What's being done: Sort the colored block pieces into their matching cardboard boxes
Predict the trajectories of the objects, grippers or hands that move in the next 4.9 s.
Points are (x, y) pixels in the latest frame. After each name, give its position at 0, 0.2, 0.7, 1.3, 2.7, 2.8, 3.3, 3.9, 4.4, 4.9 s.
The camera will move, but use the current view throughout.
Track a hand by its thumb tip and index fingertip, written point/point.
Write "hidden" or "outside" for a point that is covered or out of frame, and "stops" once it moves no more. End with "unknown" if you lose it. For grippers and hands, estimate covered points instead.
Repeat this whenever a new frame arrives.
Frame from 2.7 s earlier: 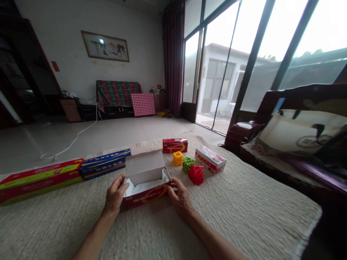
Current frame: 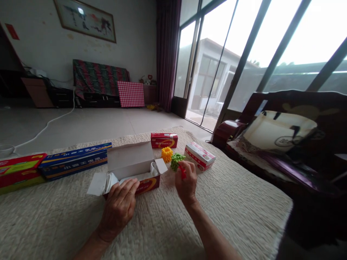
red triangular block piece: (186, 167) (186, 167) (185, 166) (167, 191) (182, 168) (176, 174) (165, 185) (163, 184) (163, 185) (160, 185)
left hand: (132, 194)/(141, 182) (132, 194)/(140, 182) (132, 194)/(140, 183) (132, 195)/(140, 183) (116, 181)/(121, 172) (112, 180)/(117, 173) (114, 170)/(118, 164) (117, 170)/(122, 164) (114, 171)/(122, 164) (107, 169)/(118, 161)
right hand: (182, 169)/(178, 163) (186, 166)/(188, 157) (183, 169)/(185, 160) (164, 203)/(167, 194) (178, 175)/(179, 163) (174, 182)/(172, 171) (164, 192)/(163, 184) (164, 191)/(162, 185) (164, 190)/(160, 184) (163, 191)/(157, 182)

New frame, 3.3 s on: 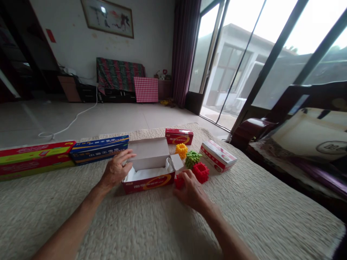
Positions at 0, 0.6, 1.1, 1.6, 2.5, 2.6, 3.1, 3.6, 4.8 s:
red square frame block piece: (201, 169) (201, 169) (201, 169) (201, 169) (200, 169) (200, 169) (151, 166) (140, 179) (140, 179)
right hand: (178, 189)/(177, 181) (179, 188)/(176, 182) (179, 187)/(175, 181) (178, 189)/(172, 179) (198, 173)/(202, 168) (198, 172)/(202, 168) (151, 172)/(154, 171) (150, 171)/(152, 177) (182, 158)/(183, 160)

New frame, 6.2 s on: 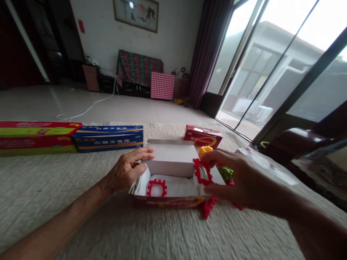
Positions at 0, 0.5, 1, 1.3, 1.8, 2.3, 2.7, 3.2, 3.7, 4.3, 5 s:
open red cardboard box with white lining: (170, 180) (165, 178) (165, 180) (168, 178) (166, 188) (167, 189) (166, 186) (171, 190) (172, 194) (182, 196) (183, 196)
red square block piece with round hole: (203, 172) (162, 179) (158, 196) stops
left hand: (144, 166)/(154, 160) (143, 167)/(154, 160) (144, 166)/(154, 160) (142, 167)/(153, 161) (136, 174)/(147, 165) (133, 178)/(141, 168) (137, 178)/(142, 169) (141, 185)/(144, 175) (142, 187)/(144, 176) (151, 194)/(151, 180) (150, 194)/(150, 181)
right hand: (207, 187)/(201, 165) (161, 190)/(159, 177) (169, 175)/(171, 182) (199, 171)/(194, 174) (253, 201)/(242, 193) (254, 206)/(249, 194) (223, 205)/(218, 190) (219, 213)/(213, 204) (218, 214)/(213, 202) (224, 214)/(220, 198) (221, 219)/(226, 217)

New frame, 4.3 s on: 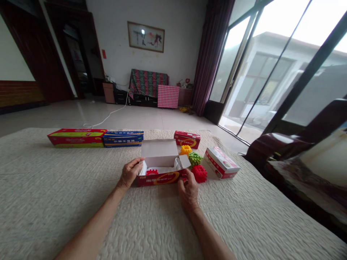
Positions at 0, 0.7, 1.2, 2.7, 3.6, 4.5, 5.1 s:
left hand: (142, 163)/(144, 160) (142, 164)/(144, 160) (143, 166)/(145, 163) (143, 169)/(144, 167) (141, 167)/(143, 166) (137, 159)/(138, 158) (131, 151)/(131, 149)
right hand: (182, 179)/(181, 171) (181, 182)/(182, 179) (181, 183)/(182, 178) (180, 186)/(181, 174) (181, 185)/(180, 177) (183, 183)/(183, 172) (181, 179)/(181, 176)

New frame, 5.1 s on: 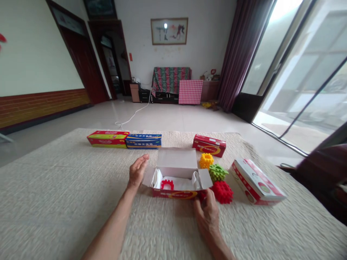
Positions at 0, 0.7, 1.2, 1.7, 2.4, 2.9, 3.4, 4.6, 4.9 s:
open red cardboard box with white lining: (176, 178) (176, 178) (175, 178) (175, 178) (174, 177) (177, 166) stops
red square block piece with window grid: (223, 189) (223, 189) (223, 189) (223, 189) (223, 189) (223, 189) (223, 189) (221, 176) (216, 176)
left hand: (147, 159)/(148, 156) (156, 157)/(159, 155) (145, 169)/(147, 168) (146, 168)/(148, 166) (145, 167)/(148, 166) (145, 167)/(148, 165) (149, 170)/(154, 165) stops
right hand: (198, 197)/(199, 193) (198, 199)/(198, 195) (199, 200)/(199, 194) (195, 198)/(197, 191) (185, 191)/(182, 188) (186, 178)/(185, 177) (201, 176)/(198, 171) (215, 177)/(220, 173) (210, 177)/(215, 174)

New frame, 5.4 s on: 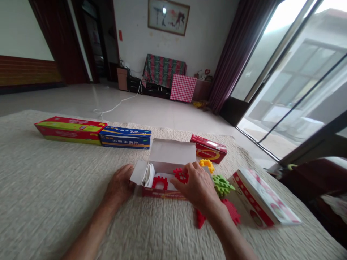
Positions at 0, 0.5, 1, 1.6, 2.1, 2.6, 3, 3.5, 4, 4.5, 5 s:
red square block piece with window grid: (182, 175) (178, 181) (178, 183) (179, 182) (179, 182) (179, 182) (179, 182) hidden hidden hidden hidden
solid red square block piece: (231, 210) (231, 210) (231, 210) (231, 210) (231, 214) (231, 212) (185, 172) (178, 181) stops
left hand: (132, 178)/(138, 173) (133, 177)/(139, 172) (133, 177)/(139, 173) (132, 177)/(138, 170) (133, 178)/(138, 170) (130, 177)/(137, 173) (131, 176)/(136, 174) (123, 166)/(129, 159) (145, 174)/(150, 169) (149, 178)/(157, 171) (150, 177)/(158, 167)
right hand: (174, 177)/(182, 175) (187, 179)/(181, 182) (183, 184)/(179, 182) (191, 176)/(187, 174) (224, 215)/(231, 210) (229, 214)/(234, 210) (182, 179)/(187, 172) (186, 176)/(189, 173) (202, 190)/(199, 186) (206, 198)/(200, 191) (234, 202)/(229, 201)

